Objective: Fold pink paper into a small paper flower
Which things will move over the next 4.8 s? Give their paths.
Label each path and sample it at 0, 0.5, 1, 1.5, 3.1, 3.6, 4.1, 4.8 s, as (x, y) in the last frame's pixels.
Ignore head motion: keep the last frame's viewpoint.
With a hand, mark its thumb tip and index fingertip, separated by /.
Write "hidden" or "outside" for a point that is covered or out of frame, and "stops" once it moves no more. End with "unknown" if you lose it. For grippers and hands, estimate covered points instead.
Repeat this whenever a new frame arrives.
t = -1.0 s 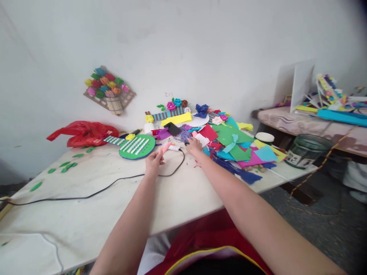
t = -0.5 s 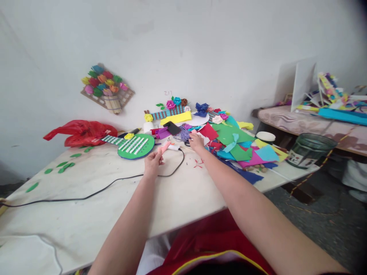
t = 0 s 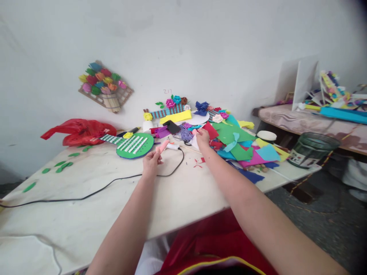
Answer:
pleated pink paper strip: (162, 147) (160, 146) (161, 147) (162, 147) (165, 146) (165, 146) (165, 146) (169, 136)
white paper scrap: (195, 143) (216, 144) stops
left hand: (161, 149)/(160, 156) (158, 148)/(158, 156) (160, 148)/(159, 155) (160, 149)/(160, 156) (162, 149)/(162, 155) (163, 149)/(162, 155) (163, 149)/(162, 156) (168, 138)/(169, 143)
right hand: (198, 133)/(196, 130) (181, 144)/(180, 142) (186, 142)/(185, 140) (189, 132)/(187, 132) (195, 143)/(202, 144) (196, 145)/(195, 142) (204, 151)/(204, 150) (200, 152)/(194, 150)

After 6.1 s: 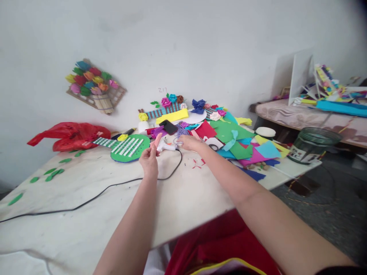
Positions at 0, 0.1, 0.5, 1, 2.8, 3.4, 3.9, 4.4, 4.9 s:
pleated pink paper strip: (157, 143) (159, 143) (156, 143) (156, 144) (172, 144) (173, 145) (174, 145) (166, 143) (162, 144)
strand of purple yarn: hidden hidden (178, 134) (176, 126) (181, 148) (180, 148) (180, 141) (176, 145) (172, 151)
left hand: (155, 146)/(157, 150) (157, 146)/(159, 150) (154, 147)/(157, 150) (154, 147)/(157, 151) (170, 146)/(171, 150) (170, 148)/(169, 154) (169, 148)/(167, 155) (164, 146)/(163, 152) (162, 146)/(164, 146)
right hand: (181, 147)/(177, 144) (178, 148)/(175, 146) (180, 131)/(178, 132) (179, 115)/(178, 116) (188, 143)/(188, 144) (186, 133)/(187, 135) (189, 121)/(189, 122) (187, 123)/(187, 125) (175, 151)/(173, 150)

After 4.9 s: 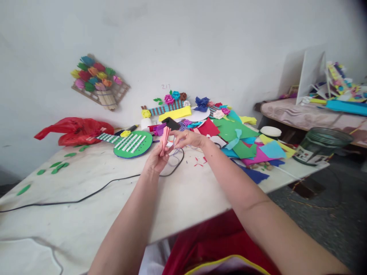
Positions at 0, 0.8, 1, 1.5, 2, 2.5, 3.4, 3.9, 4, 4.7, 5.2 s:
pleated pink paper strip: (164, 141) (161, 140) (156, 139) (154, 138) (154, 138) (155, 139) (156, 139) (159, 140) (160, 140) (161, 140) (166, 143)
left hand: (164, 143)/(166, 142) (159, 143)/(160, 141) (155, 142)/(155, 140) (155, 140)/(154, 140) (153, 142)/(153, 141) (155, 142)/(155, 143) (155, 142)/(154, 140) (158, 142)/(156, 144) (158, 144)/(156, 145) (159, 143)/(156, 149) (164, 144)/(162, 149)
right hand: (177, 148)/(175, 147) (178, 147)/(175, 143) (181, 144)/(181, 144) (190, 136)/(190, 138) (200, 122)/(196, 126) (195, 129)/(192, 126) (197, 133)/(194, 128) (193, 136)/(192, 135) (190, 143)/(188, 143) (195, 136)/(193, 132) (195, 133)/(193, 133)

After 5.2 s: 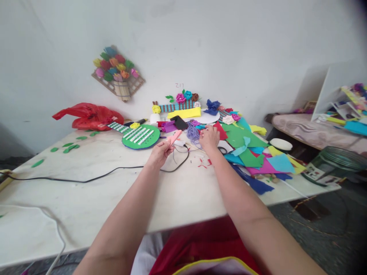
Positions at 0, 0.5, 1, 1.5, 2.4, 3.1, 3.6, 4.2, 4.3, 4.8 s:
pleated pink paper strip: (174, 139) (176, 141) (176, 141) (176, 141) (177, 141) (176, 143) (178, 144) (184, 152) (185, 152) (183, 149)
left hand: (172, 140)/(169, 145) (174, 142)/(174, 145) (174, 143)/(173, 147) (173, 142)/(173, 144) (175, 142)/(173, 147) (176, 143)/(171, 150) (179, 145)/(174, 151) (181, 151)/(174, 154) (181, 152)/(174, 154) (179, 150)/(174, 152)
right hand: (203, 134)/(201, 133) (177, 150)/(171, 147) (178, 147)/(184, 149) (181, 139)/(182, 144) (179, 146)/(181, 149) (179, 144)/(178, 144) (179, 143)/(181, 144) (184, 146)/(187, 147) (184, 146)/(186, 147) (183, 147)/(183, 148)

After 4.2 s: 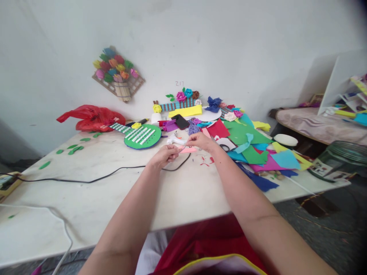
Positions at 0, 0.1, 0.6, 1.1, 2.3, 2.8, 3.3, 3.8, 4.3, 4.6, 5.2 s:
pleated pink paper strip: (186, 150) (187, 151) (185, 147) (181, 141) (177, 140) (183, 151) (181, 143) (176, 138) (177, 142) (177, 140) (172, 136)
strand of purple yarn: (182, 149) (182, 149) (179, 150) (177, 146) (173, 146) (180, 149) (177, 147) (175, 144) (176, 145) (176, 145) (174, 141)
left hand: (182, 150)/(176, 153) (182, 151)/(176, 153) (180, 149)/(176, 151) (176, 143)/(174, 145) (174, 140)/(171, 145) (180, 151)/(176, 155) (176, 147)/(173, 149) (173, 141)/(174, 143) (174, 140)/(178, 145) (177, 143)/(177, 147) (173, 138)/(174, 142)
right hand: (185, 145)/(189, 146) (185, 144)/(188, 145) (184, 146)/(185, 147) (179, 144)/(183, 148) (176, 146)/(175, 149) (180, 146)/(183, 148) unknown

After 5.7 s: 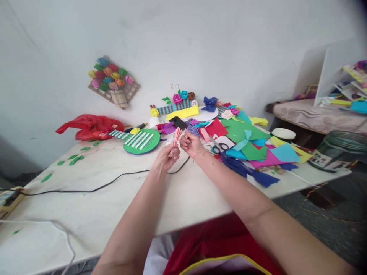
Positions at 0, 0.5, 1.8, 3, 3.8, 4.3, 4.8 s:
pleated pink paper strip: (176, 138) (173, 137) (176, 140) (177, 142) (178, 142) (189, 145) (190, 142)
left hand: (176, 142)/(176, 145) (172, 140)/(173, 144) (175, 145)/(177, 148) (181, 147)/(179, 149) (182, 147)/(178, 150) (191, 149)/(190, 154) (191, 147)/(190, 151)
right hand: (185, 128)/(188, 138) (176, 140)/(177, 139) (173, 142)/(176, 144) (175, 144)/(177, 145) (181, 138)/(183, 141) (188, 141)/(185, 137) (188, 138)/(187, 137)

